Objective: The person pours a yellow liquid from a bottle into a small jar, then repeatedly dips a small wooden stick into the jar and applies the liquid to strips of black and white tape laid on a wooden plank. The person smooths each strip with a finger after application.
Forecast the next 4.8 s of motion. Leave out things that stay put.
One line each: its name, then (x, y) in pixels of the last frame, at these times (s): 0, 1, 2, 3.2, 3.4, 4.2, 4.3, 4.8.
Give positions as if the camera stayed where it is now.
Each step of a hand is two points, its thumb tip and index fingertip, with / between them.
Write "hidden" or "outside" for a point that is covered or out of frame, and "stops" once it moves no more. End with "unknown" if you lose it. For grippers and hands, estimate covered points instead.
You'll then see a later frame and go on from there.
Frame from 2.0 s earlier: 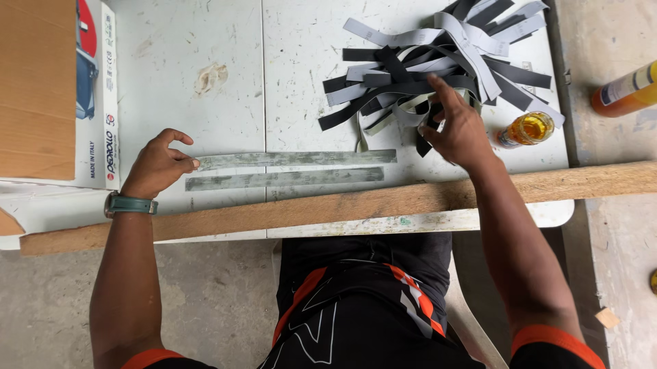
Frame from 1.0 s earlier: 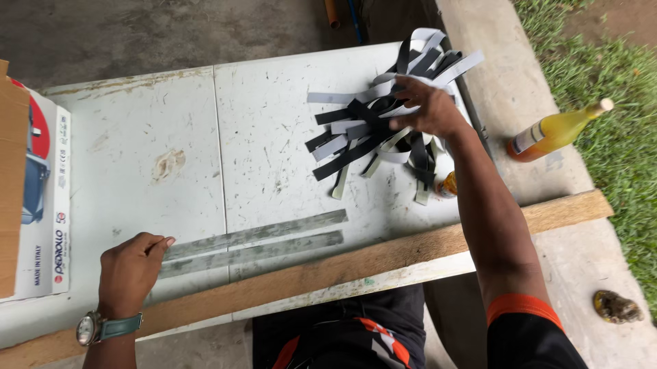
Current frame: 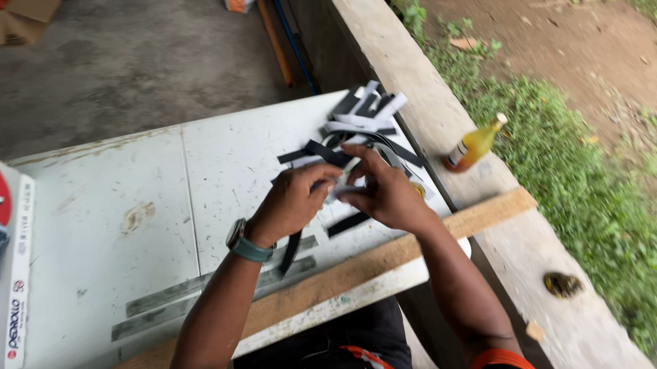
light gray tape strip: (343, 176) (396, 252) (389, 253) (396, 250) (395, 251) stops
left hand: (336, 185)/(338, 170) (320, 283)/(316, 271) (322, 288)/(318, 275) (316, 287)/(314, 273) (318, 283)/(316, 269) (319, 277)/(316, 264) (318, 279)/(315, 263) (314, 279)/(310, 261)
right hand: (346, 197)/(346, 146) (476, 217)/(490, 204) (441, 200)/(415, 190) (435, 278)/(424, 231) (416, 253)/(407, 224) (452, 210)/(425, 201) (443, 227)/(426, 205) (402, 302)/(399, 241)

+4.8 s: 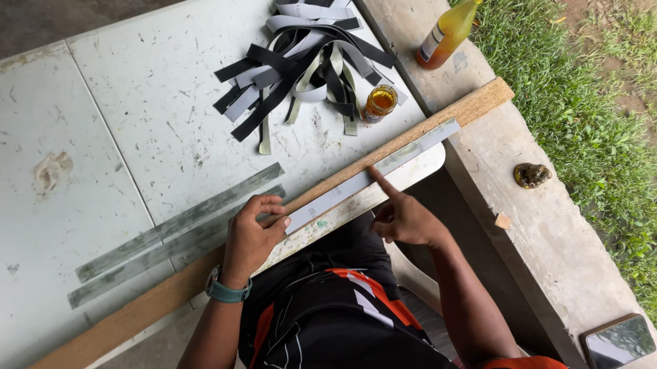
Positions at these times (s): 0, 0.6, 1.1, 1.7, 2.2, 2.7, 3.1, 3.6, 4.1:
left hand: (288, 217)/(280, 198) (276, 206)/(273, 197) (297, 224)/(278, 197) (294, 229)/(288, 218) (290, 227)/(285, 217) (282, 223)/(286, 217) stops
right hand: (384, 228)/(378, 165) (331, 263)/(300, 207) (334, 256)/(315, 201) (341, 223)/(314, 196) (426, 137)/(409, 111) (420, 107)/(390, 100) (465, 149)/(456, 123) (460, 162)/(458, 129) (442, 180)/(438, 135)

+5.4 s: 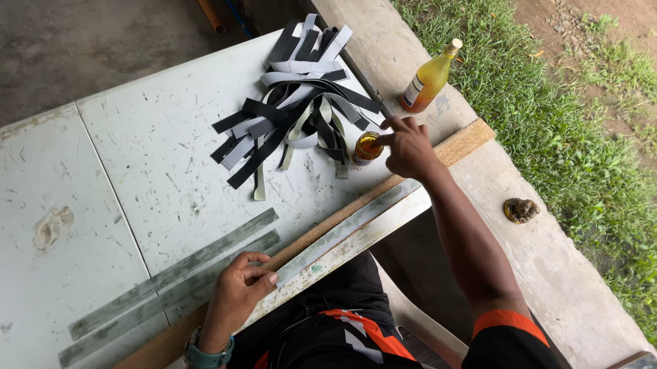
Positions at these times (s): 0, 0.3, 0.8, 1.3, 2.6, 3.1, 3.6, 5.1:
light gray tape strip: (356, 220) (352, 218) (352, 218) (357, 216) (350, 222) (346, 222) (347, 218) (174, 237)
left hand: (277, 273)/(270, 259) (271, 271)/(262, 255) (272, 277)/(260, 254) (269, 271)/(256, 252) (272, 283)/(265, 274) (267, 283)/(263, 277) (265, 280)/(262, 272) (42, 304)/(48, 302)
right hand: (396, 154)/(373, 146) (418, 191)/(399, 162) (392, 254)/(389, 195) (332, 312)/(308, 253) (422, 214)/(413, 178) (409, 221)/(398, 186) (411, 212)/(411, 200) (228, 166)/(205, 135)

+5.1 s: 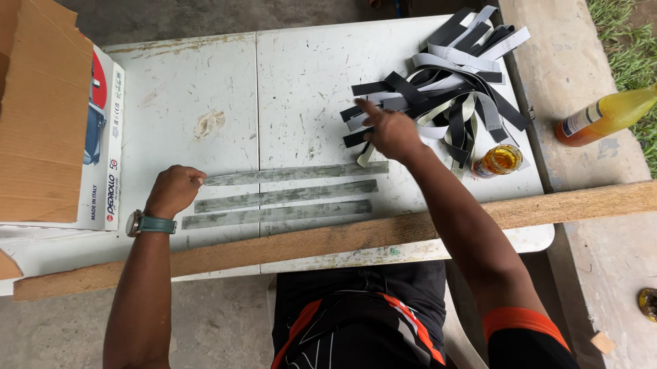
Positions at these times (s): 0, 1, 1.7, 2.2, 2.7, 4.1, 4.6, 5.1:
light gray tape strip: (295, 173) (314, 177) stops
light gray tape strip: hidden (565, 204) (484, 231) (502, 232) (494, 234) (505, 227) (503, 233) (505, 227)
left hand: (201, 178)/(203, 179) (498, 230)/(523, 174) (402, 243)/(396, 224) (396, 243)/(391, 226) (400, 240)/(398, 226) (399, 234)/(399, 227) (399, 231)/(397, 220) (400, 232)/(393, 231)
right hand: (366, 132)/(361, 97) outside (572, 204)/(578, 169) (559, 182)/(531, 163) (603, 228)/(603, 188) (462, 296)/(470, 230) (461, 248)/(478, 235) (527, 179)/(528, 165)

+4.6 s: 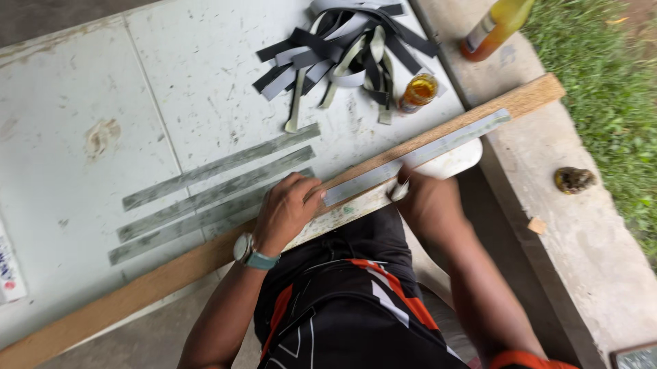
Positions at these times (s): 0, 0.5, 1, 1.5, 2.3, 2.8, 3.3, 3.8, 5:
left hand: (324, 192)/(319, 182) (327, 192)/(320, 193) (323, 198)/(318, 198) (326, 204)/(319, 184) (324, 199)/(314, 179) (324, 207)/(315, 190) (324, 205)/(316, 189) (324, 207)/(316, 193) (317, 196)/(308, 181)
right hand: (384, 186)/(393, 169) (423, 102)/(420, 88) (451, 179)/(460, 128) (386, 225)/(384, 164) (360, 232)/(341, 195) (487, 153)/(497, 115) (466, 111)/(442, 91) (454, 106)/(422, 94) (449, 189)/(453, 128)

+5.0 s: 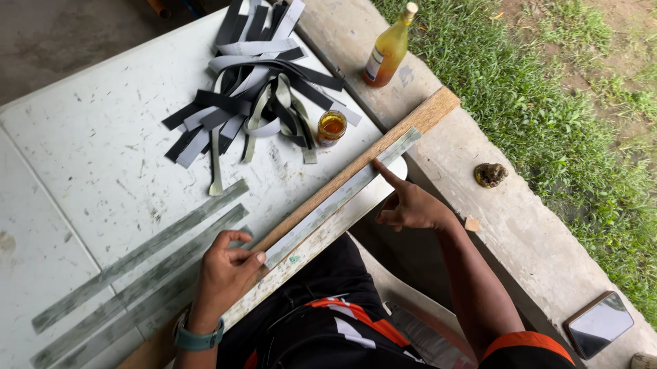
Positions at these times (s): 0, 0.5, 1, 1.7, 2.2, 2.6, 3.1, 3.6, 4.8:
light gray tape strip: (341, 196) (340, 198) (339, 194) (334, 192) (339, 198) (354, 192) (359, 189) (345, 196) (335, 193)
left hand: (262, 254)/(250, 240) (264, 257)/(249, 242) (246, 255)/(243, 245) (279, 269)/(269, 255) (268, 271)/(264, 258) (281, 261)/(274, 255) (278, 255)/(275, 253) (266, 258)/(254, 245) (231, 262)/(232, 249)
right hand: (387, 217)/(377, 158) (345, 264)/(325, 202) (309, 290)/(272, 241) (345, 231)/(324, 199) (352, 178)/(350, 161) (355, 130)/(345, 125) (353, 133)/(346, 121) (422, 175)/(421, 132) (299, 289)/(264, 238)

